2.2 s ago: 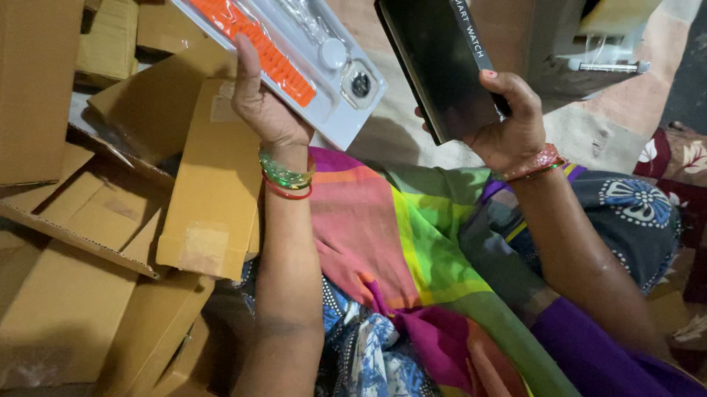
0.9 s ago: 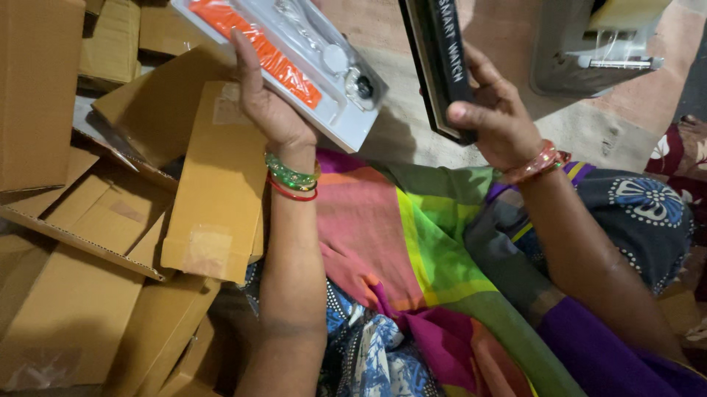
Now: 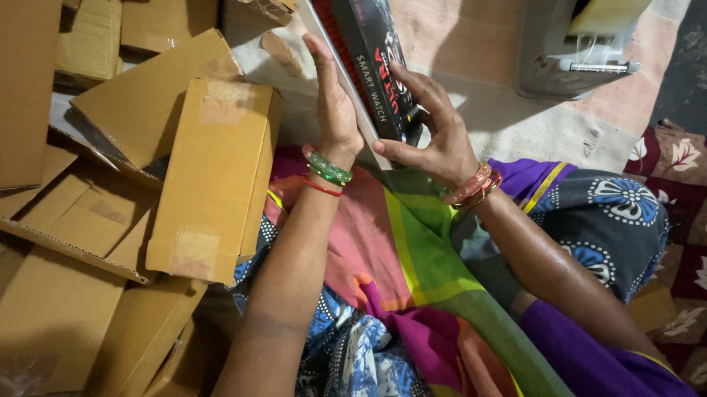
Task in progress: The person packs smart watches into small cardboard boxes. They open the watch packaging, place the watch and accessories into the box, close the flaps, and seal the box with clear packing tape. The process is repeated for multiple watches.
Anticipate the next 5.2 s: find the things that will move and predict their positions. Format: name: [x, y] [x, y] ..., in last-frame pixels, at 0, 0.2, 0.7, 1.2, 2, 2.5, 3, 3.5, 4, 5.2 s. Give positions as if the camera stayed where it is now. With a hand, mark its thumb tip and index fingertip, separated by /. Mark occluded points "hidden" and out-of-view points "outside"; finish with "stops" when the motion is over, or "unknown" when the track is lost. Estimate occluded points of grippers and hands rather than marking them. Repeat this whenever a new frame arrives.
black smart watch box lid: [378, 66] [376, 68] [382, 69] [372, 67] [376, 69] [374, 70] [388, 56] [460, 35] [476, 41] [619, 109]
small brown cardboard box: [214, 180] [214, 180] [214, 180] [214, 180] [214, 180] [214, 180] [214, 180] [214, 180] [250, 162] [445, 69]
left hand: [306, 53]/[339, 22] [309, 53]/[340, 21] [316, 60]/[361, 25] [318, 49]/[327, 19] [306, 38]/[333, 3] [345, 36]/[350, 10] [339, 16]/[339, 2] [171, 280]/[139, 231] [197, 236]/[196, 221] [412, 15]/[407, 3]
right hand: [378, 150]/[396, 67] [376, 151]/[392, 70] [386, 137]/[404, 60] [371, 159]/[389, 73] [394, 155]/[401, 82] [384, 153]/[384, 77] [439, 80]/[434, 62] [502, 68]/[515, 43] [524, 78]/[545, 41] outside

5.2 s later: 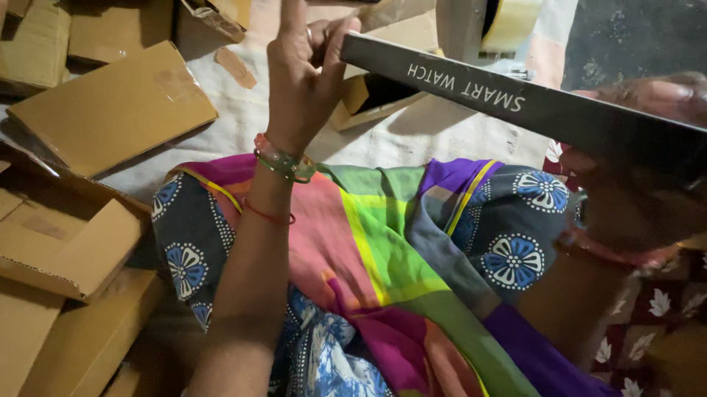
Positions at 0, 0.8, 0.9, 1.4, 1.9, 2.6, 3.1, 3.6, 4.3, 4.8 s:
black smart watch box lid: [519, 101] [522, 109] [526, 107] [524, 103] [414, 77] [387, 55] hidden hidden hidden hidden
small brown cardboard box: [387, 83] [406, 64] [405, 65] [412, 53] [408, 69] [386, 82] [378, 78] [380, 71] stops
left hand: [348, 29]/[344, 19] [402, 100]/[400, 53] [404, 101]/[395, 56] [377, 89]/[374, 55] [363, 83]/[372, 55] [347, 52]/[338, 37] [359, 81]/[361, 37] [387, 76]/[370, 34] [396, 97]/[387, 53] [396, 90]/[388, 67]
right hand: [677, 161]/[656, 100] [571, 155]/[635, 98] [577, 151]/[640, 95] [605, 131]/[646, 87] [440, 87]/[458, 33] [440, 45]/[440, 12] [439, 56]/[416, 23] [423, 46]/[423, 22] [416, 59]/[422, 46] [396, 80]/[417, 73]

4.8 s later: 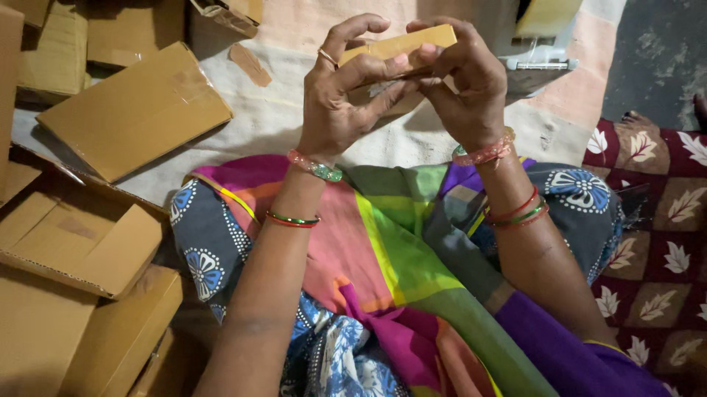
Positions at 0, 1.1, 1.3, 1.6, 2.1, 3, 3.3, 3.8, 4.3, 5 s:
small brown cardboard box: [398, 64] [393, 75] [393, 75] [392, 75] [388, 69] [379, 74] [381, 74] [388, 76] [377, 73] [342, 57]
strip of clear tape: hidden hidden hidden [540, 78] [550, 81] [411, 41] [413, 45] hidden hidden hidden
left hand: [410, 87]/[400, 64] [396, 86]/[383, 56] [397, 84]/[382, 53] [396, 81]/[380, 46] [390, 74]/[379, 31] [390, 77]/[375, 35] [400, 66]/[385, 37] [399, 63]/[386, 56] [355, 44]/[355, 1] [294, 4]/[284, 9]
right hand: [410, 75]/[433, 68] [560, 47]/[551, 55] [577, 63]/[562, 72] [536, 87]/[539, 95] [558, 69]/[555, 74] [404, 52]/outside [403, 72]/[415, 22] [401, 82]/[418, 41] [386, 28]/[420, 24] [461, 86]/[480, 51]

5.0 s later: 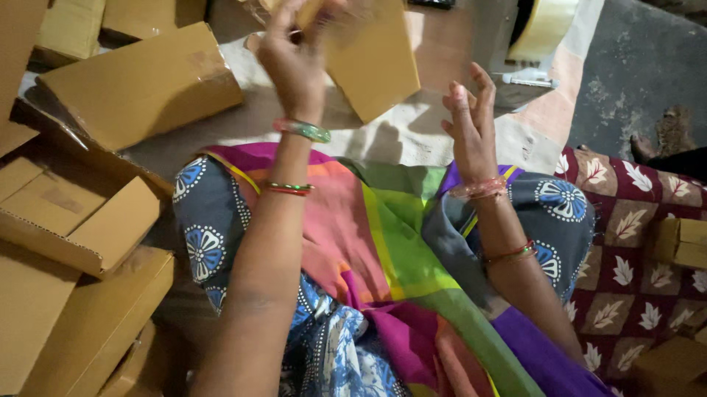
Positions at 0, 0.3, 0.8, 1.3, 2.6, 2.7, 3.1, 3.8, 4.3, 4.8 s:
small brown cardboard box: [367, 53] [369, 96] [371, 96] [369, 100] [373, 94] [373, 94] [376, 94] [368, 97] [374, 98] [360, 103]
left hand: [328, 4]/[314, 10] [316, 76]/[299, 95] [392, 101]/[361, 51] [322, 72]/[311, 82] [270, 34]/[279, 47] [277, 37]/[277, 61] [314, 59]/[317, 80] [344, 75]/[324, 90] [319, 61]/[317, 84] [273, 47]/[280, 52]
right hand: [460, 94]/[475, 69] [429, 110]/[454, 85] [380, 126]/[426, 89] [403, 108]/[433, 79] [493, 64]/[458, 61] [453, 76]/[454, 63] [324, 167]/[331, 104] [372, 117]/[417, 68] [456, 64]/[440, 68] [467, 76]/[444, 74]

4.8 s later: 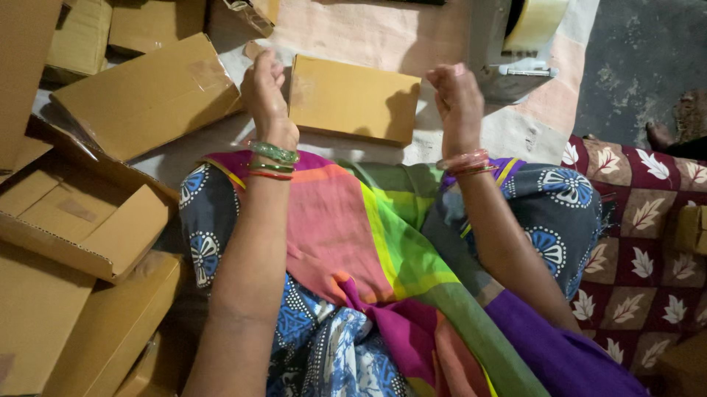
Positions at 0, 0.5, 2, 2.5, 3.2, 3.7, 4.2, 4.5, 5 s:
small brown cardboard box: [355, 99] [356, 100] [686, 274] [614, 269] stops
black smart watch box lid: outside outside outside outside [374, 0] [371, 101] [372, 77] [383, 66] [383, 67]
white tray with black strap: hidden hidden hidden hidden hidden hidden [369, 90] [374, 79] [352, 88]
left hand: [267, 50]/[274, 55] [299, 56]/[302, 78] [322, 57]/[326, 60] [322, 40]/[329, 39] [322, 41]/[310, 40] [336, 82]/[323, 63] [346, 60]/[347, 36] [361, 60]/[357, 37] [336, 55]/[337, 57]
right hand: [460, 65]/[439, 65] [380, 115]/[423, 77] outside outside outside [399, 143]/[427, 95] [380, 117]/[386, 76] [388, 107]/[389, 71] [387, 110]/[390, 68]

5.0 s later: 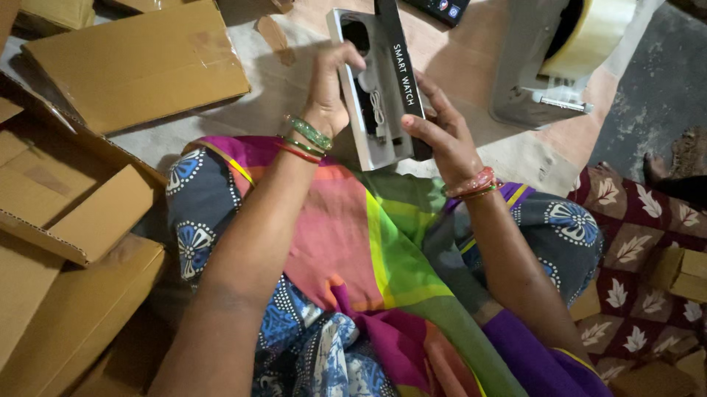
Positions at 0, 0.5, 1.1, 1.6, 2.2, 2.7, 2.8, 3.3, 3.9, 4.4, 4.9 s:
black smart watch box lid: [404, 75] [449, 76] [462, 81] stops
white tray with black strap: [367, 90] [364, 73] [376, 117] [403, 110] [405, 85] [353, 72] [353, 73] [358, 87] [359, 88] [359, 88] [370, 120]
smart watch body: [356, 36] [334, 14] [392, 65] [406, 87] [420, 109] [434, 96] [442, 91] [452, 90] [424, 95] [428, 96] [431, 86]
black strap in clear wrapper: [366, 108] [360, 94] [378, 126] [386, 135] [394, 145] [390, 139] [390, 139] [390, 139] [390, 139] [390, 139] hidden
white charging cable: [377, 105] [368, 84] [392, 118] hidden hidden [416, 124] stops
left hand: [355, 53]/[356, 55] [334, 27]/[341, 27] [383, 94]/[386, 74] [410, 136]/[428, 74] [392, 108]/[408, 49] [333, 45]/[339, 35] [335, 47]/[338, 39] [343, 64]/[358, 53] [346, 67]/[356, 57] [343, 68]/[354, 60] [369, 106]/[388, 98]
right hand: [405, 122]/[412, 77] [446, 94]/[491, 51] [441, 92]/[422, 66] [442, 99]/[417, 89] [443, 95]/[409, 90] [452, 86]/[424, 76] [461, 86]/[437, 73] [486, 75]/[432, 72] [418, 110]/[444, 58] [422, 104]/[426, 74] [437, 90]/[451, 74]

